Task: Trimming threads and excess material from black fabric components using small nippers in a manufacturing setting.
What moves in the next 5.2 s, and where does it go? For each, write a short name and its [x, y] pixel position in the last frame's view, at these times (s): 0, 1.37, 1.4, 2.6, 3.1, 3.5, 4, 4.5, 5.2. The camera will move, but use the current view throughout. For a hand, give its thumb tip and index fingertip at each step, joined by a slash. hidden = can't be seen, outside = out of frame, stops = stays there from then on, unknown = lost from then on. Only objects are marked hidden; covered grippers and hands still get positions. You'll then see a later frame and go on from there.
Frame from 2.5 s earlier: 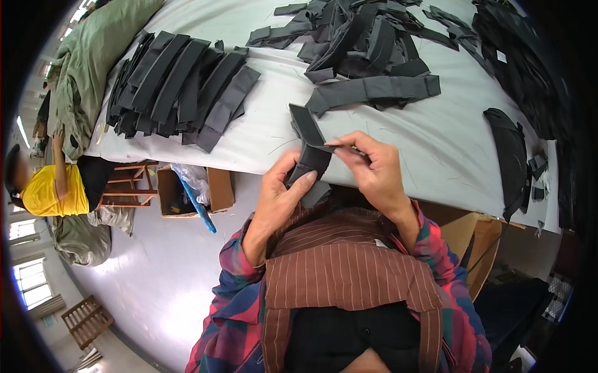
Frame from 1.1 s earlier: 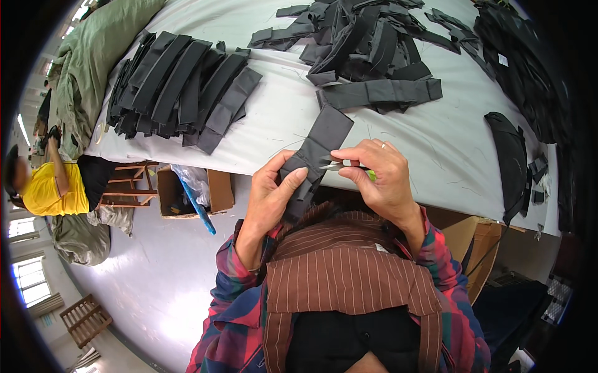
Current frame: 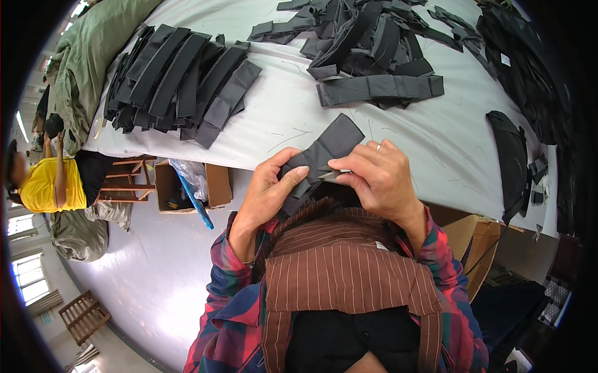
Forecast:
black sewn fabric strap: [318, 160] [316, 158] [315, 158] [297, 125] [308, 131] [306, 123] [302, 131] [302, 134] [308, 144]
thread nippers with green ribbon: [338, 173] [334, 154] [334, 154] [340, 149] [341, 163] [350, 152] [355, 148] [353, 165] [353, 184]
left hand: [307, 169]/[309, 164] [311, 172]/[306, 165] [310, 173]/[305, 165] [300, 154]/[300, 142] [309, 163]/[305, 136] [318, 151]/[322, 142] [315, 154]/[315, 142] [312, 153]/[314, 142] [318, 159]/[320, 158]
right hand: [339, 179]/[339, 167] [336, 158]/[337, 150] [336, 157]/[337, 150] [337, 157]/[336, 141] [336, 170]/[334, 149] [336, 152]/[338, 147] [344, 157]/[348, 139] [348, 173]/[349, 164] [350, 172]/[341, 167]

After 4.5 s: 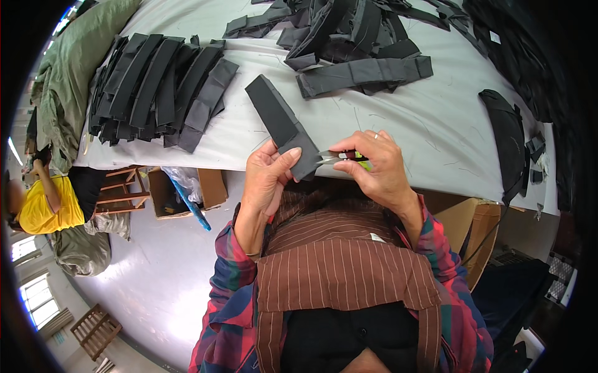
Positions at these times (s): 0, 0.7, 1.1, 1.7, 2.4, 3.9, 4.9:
black sewn fabric strap: [285, 129] [290, 139] [306, 185] [302, 180] stops
thread nippers with green ribbon: [340, 157] [341, 178] [345, 137] [328, 138] [326, 134] [317, 142] [322, 128]
left hand: [297, 148]/[298, 136] [302, 155]/[305, 153] [308, 148]/[321, 136] [291, 142]/[311, 136] [287, 144]/[306, 127] [276, 136]/[287, 141] [279, 137]/[289, 143]
right hand: [336, 166]/[337, 156] [337, 165]/[327, 161] [327, 143]/[324, 139] [334, 141]/[332, 131] [335, 140]/[334, 132] [310, 154]/[310, 138] [322, 139]/[300, 127]

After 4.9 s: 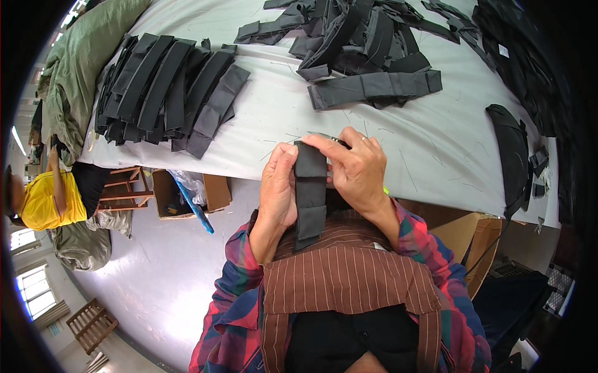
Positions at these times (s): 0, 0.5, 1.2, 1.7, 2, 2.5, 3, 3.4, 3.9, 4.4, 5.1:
thread nippers with green ribbon: [332, 141] [323, 149] [322, 146] [321, 148] [321, 146] [320, 150] [335, 147] [340, 125] [329, 174] [324, 181] [315, 182]
left hand: [289, 147]/[298, 154] [291, 147]/[303, 155] [298, 147]/[303, 156] [296, 148]/[301, 156] [293, 147]/[304, 155] [293, 150]/[303, 157] [293, 149]/[300, 154] [297, 135]/[311, 131] [282, 141]/[291, 151] [279, 144]/[284, 154] [286, 148]/[283, 155]
right hand: [331, 152]/[310, 138] [332, 152]/[328, 145] [333, 150]/[330, 143] [329, 150]/[326, 145] [328, 149]/[329, 143] [326, 153]/[326, 146] [327, 154]/[326, 141] [326, 131]/[330, 126] [330, 177]/[328, 165] [320, 182]/[320, 175] [312, 185]/[312, 177]

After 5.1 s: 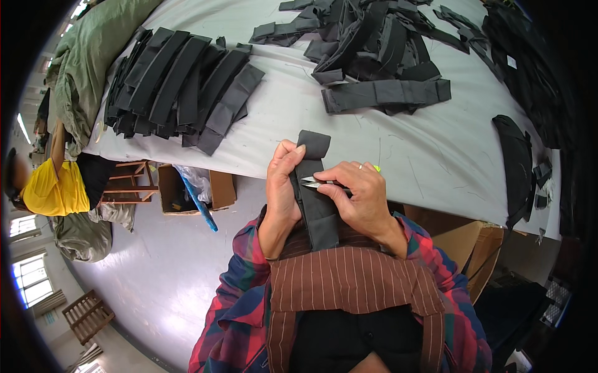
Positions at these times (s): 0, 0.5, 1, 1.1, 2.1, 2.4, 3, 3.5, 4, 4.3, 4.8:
thread nippers with green ribbon: [325, 184] [328, 183] [325, 183] [325, 185] [334, 210] [310, 188] [368, 185] [365, 149] [357, 167] [345, 178] [342, 180]
left hand: [297, 150]/[294, 156] [303, 146]/[298, 157] [305, 149]/[301, 156] [306, 150]/[301, 157] [295, 151]/[293, 160] [301, 150]/[293, 161] [297, 150]/[291, 162] [315, 162]/[319, 162] [296, 157]/[305, 151] [289, 153]/[300, 153] [293, 153]/[302, 153]
right hand: [322, 187]/[322, 179] [325, 186]/[327, 179] [322, 187]/[324, 179] [323, 187]/[325, 179] [331, 226]/[321, 209] [316, 185]/[300, 177] [368, 187]/[363, 182] [338, 156]/[343, 143] [340, 175]/[338, 164] [337, 184]/[332, 172] [333, 188]/[330, 172]

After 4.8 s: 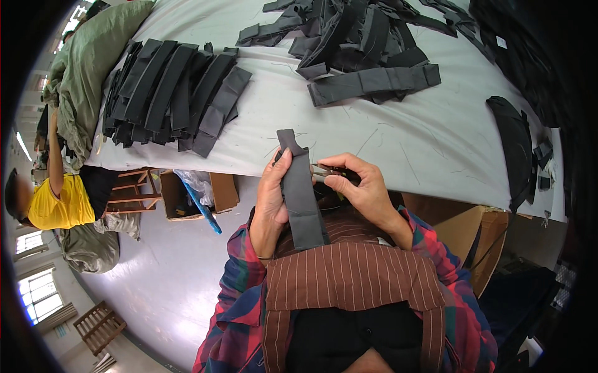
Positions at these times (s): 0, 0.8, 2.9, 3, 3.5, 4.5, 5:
black sewn fabric strap: [300, 190] [308, 185] [291, 127] [297, 120] [288, 149] [272, 141] [269, 142]
thread nippers with green ribbon: [335, 173] [359, 165] [337, 158] [342, 158] [332, 165] [335, 155] [321, 163]
left hand: [284, 149]/[294, 149] [293, 146]/[295, 141] [278, 148]/[277, 125] [273, 133]/[279, 121] [273, 134]/[282, 136] [276, 147]/[269, 146] [291, 155]/[283, 135]
right hand: [326, 181]/[321, 166] [342, 173]/[344, 159] [328, 159]/[328, 156] [331, 160]/[330, 156] [329, 170]/[319, 155] [331, 161]/[331, 146] [322, 168]/[325, 160]

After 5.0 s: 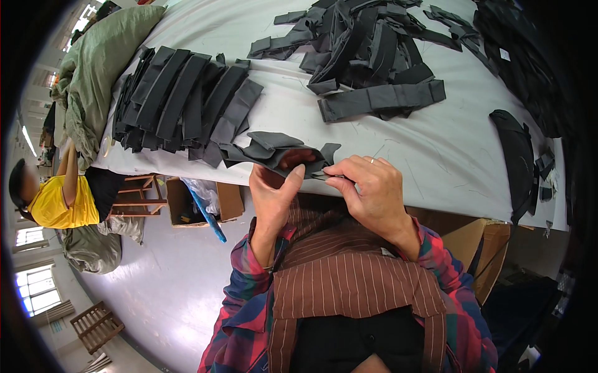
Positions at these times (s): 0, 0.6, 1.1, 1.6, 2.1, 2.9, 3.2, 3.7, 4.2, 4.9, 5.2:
black sewn fabric strap: [280, 155] [281, 162] [287, 161] [295, 156] [288, 151] [299, 154] [295, 157] [301, 158] [316, 177] [322, 189] [322, 198]
thread nippers with green ribbon: [331, 176] [340, 169] [333, 160] [341, 158] [342, 167] [331, 160] [327, 158] [355, 154] [339, 149] [339, 142] [335, 140]
left hand: [302, 168]/[294, 149] [304, 176]/[288, 153] [306, 183]/[300, 154] [306, 183]/[296, 159] [306, 173]/[291, 146] [320, 181]/[301, 154] [319, 180]/[301, 155] [289, 158]/[283, 156] [304, 162]/[299, 143] [320, 177]/[314, 142] [322, 186]/[322, 148]
right hand: [331, 181]/[334, 174] [335, 175]/[339, 167] [328, 165]/[327, 149] [338, 157]/[336, 146] [344, 169]/[344, 155] [330, 163]/[335, 161] [332, 166]/[334, 162] [350, 162]/[348, 144] [348, 156]/[343, 141] [349, 148]/[343, 134] [345, 145]/[340, 133]

